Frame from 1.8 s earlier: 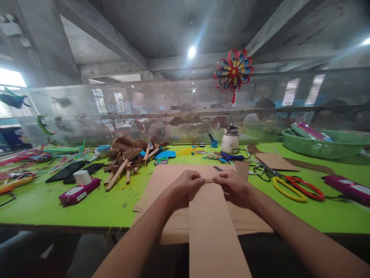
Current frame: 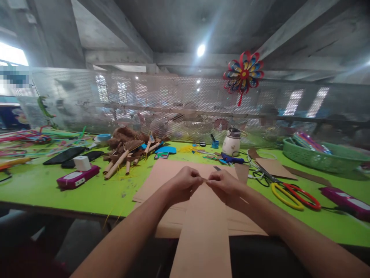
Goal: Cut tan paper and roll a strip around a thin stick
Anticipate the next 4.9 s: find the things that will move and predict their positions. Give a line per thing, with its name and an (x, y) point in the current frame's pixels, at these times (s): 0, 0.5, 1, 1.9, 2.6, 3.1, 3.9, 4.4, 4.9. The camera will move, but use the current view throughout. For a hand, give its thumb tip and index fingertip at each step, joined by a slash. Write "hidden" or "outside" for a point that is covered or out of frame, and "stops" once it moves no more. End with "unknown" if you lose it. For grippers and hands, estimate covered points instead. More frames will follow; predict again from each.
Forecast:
long tan paper strip: (204, 229) (203, 235) (207, 240) (208, 245) (214, 239) (211, 228) (212, 230) (215, 228) (207, 226)
left hand: (205, 183)/(199, 187) (197, 183)/(198, 185) (199, 182)/(201, 184) (195, 182)/(197, 185) (195, 184)/(199, 181) (203, 178)/(195, 183) (204, 184)/(202, 189) (204, 181)/(196, 187) (200, 181)/(194, 186)

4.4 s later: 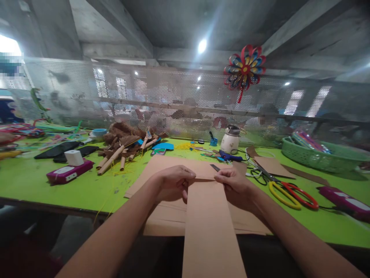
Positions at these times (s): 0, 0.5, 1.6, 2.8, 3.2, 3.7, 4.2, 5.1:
long tan paper strip: (209, 227) (201, 225) (197, 226) (197, 230) (197, 222) (203, 224) (206, 229) (197, 236)
left hand: (199, 179)/(190, 185) (196, 178)/(189, 184) (202, 182)/(196, 186) (198, 179)/(191, 184) (197, 170)/(189, 175) (206, 183)/(207, 185) (203, 176)/(202, 180) (193, 183)/(196, 184)
right hand: (215, 178)/(220, 184) (213, 178)/(217, 186) (208, 184)/(214, 192) (211, 183)/(214, 188) (219, 170)/(213, 168) (217, 176)/(213, 175) (207, 183)/(205, 189) (206, 184)/(205, 186)

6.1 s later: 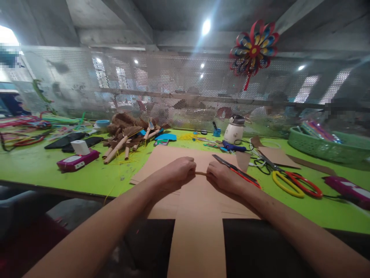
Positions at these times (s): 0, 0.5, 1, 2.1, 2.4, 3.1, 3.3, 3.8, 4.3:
long tan paper strip: (199, 224) (198, 225) (198, 225) (197, 213) (198, 213) (205, 214) (206, 212) (206, 212) (209, 211)
left hand: (193, 174)/(192, 176) (192, 174)/(192, 178) (190, 173)/(191, 177) (200, 170)/(200, 175) (202, 172)/(203, 177) (203, 173)/(201, 182) (202, 172)/(196, 182) (196, 172)/(192, 181) (188, 172)/(189, 177)
right hand: (209, 176)/(211, 179) (210, 177)/(211, 181) (208, 179)/(210, 185) (208, 171)/(208, 179) (208, 173)/(210, 179) (206, 174)/(207, 181) (206, 174)/(209, 181) (212, 173)/(215, 181) (216, 167)/(223, 176)

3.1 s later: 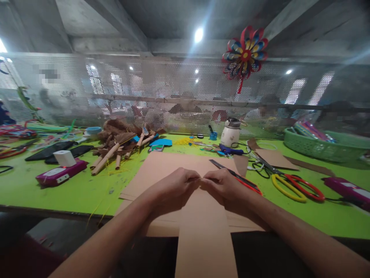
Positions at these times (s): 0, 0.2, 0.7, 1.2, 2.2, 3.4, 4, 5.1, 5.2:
long tan paper strip: (204, 229) (205, 227) (205, 227) (208, 225) (208, 226) (202, 222) (209, 217) (197, 224) (193, 226)
left hand: (200, 182)/(199, 191) (200, 181)/(193, 192) (194, 181)/(189, 190) (185, 181)/(185, 186) (198, 180)/(196, 189) (190, 173)/(187, 179) (201, 172)/(200, 182) (191, 172)/(192, 175) (189, 175)/(191, 177)
right hand: (204, 183)/(206, 190) (204, 182)/(208, 190) (210, 180)/(214, 189) (214, 174)/(223, 183) (207, 179)/(215, 189) (211, 173)/(219, 182) (214, 181)/(206, 173) (203, 177)/(204, 181) (203, 177)/(204, 182)

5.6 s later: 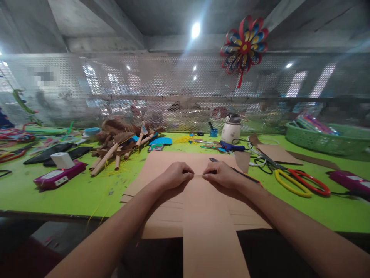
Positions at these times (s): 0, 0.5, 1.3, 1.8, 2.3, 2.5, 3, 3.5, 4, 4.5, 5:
long tan paper strip: (208, 225) (210, 229) (209, 233) (210, 236) (209, 231) (207, 227) (204, 221) stops
left hand: (193, 176)/(195, 178) (195, 178)/(195, 180) (191, 179)/(193, 183) (192, 180)/(193, 186) (200, 171)/(194, 180) (198, 173)/(187, 180) (196, 179)/(195, 185) (193, 184)/(195, 189) (193, 186)/(195, 190) (191, 180)/(189, 187) (195, 178)/(190, 186)
right hand: (205, 176)/(203, 179) (206, 177)/(206, 182) (212, 180)/(213, 183) (213, 183)/(215, 189) (212, 180)/(212, 184) (211, 180)/(209, 183) (208, 177)/(210, 184) (211, 180)/(217, 186) (206, 184)/(213, 191) (200, 179)/(208, 188) (201, 177)/(208, 184)

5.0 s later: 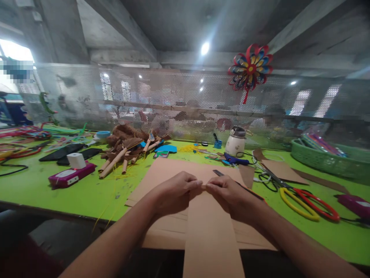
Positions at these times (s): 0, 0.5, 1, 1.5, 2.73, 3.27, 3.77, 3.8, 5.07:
long tan paper strip: (210, 232) (210, 228) (210, 226) (205, 229) (202, 229) (214, 222) (184, 218) (196, 219) (213, 249)
left hand: (201, 188)/(196, 196) (201, 188)/(196, 196) (205, 190)/(199, 197) (200, 190)/(201, 195) (200, 186)/(191, 190) (200, 180)/(199, 182) unknown
right hand: (206, 188)/(213, 196) (206, 188)/(212, 198) (208, 190)/(211, 200) (210, 192)/(214, 200) (212, 188)/(220, 196) (221, 179)/(211, 166) (219, 181)/(213, 184) (218, 182)/(213, 185) (210, 192)/(209, 195)

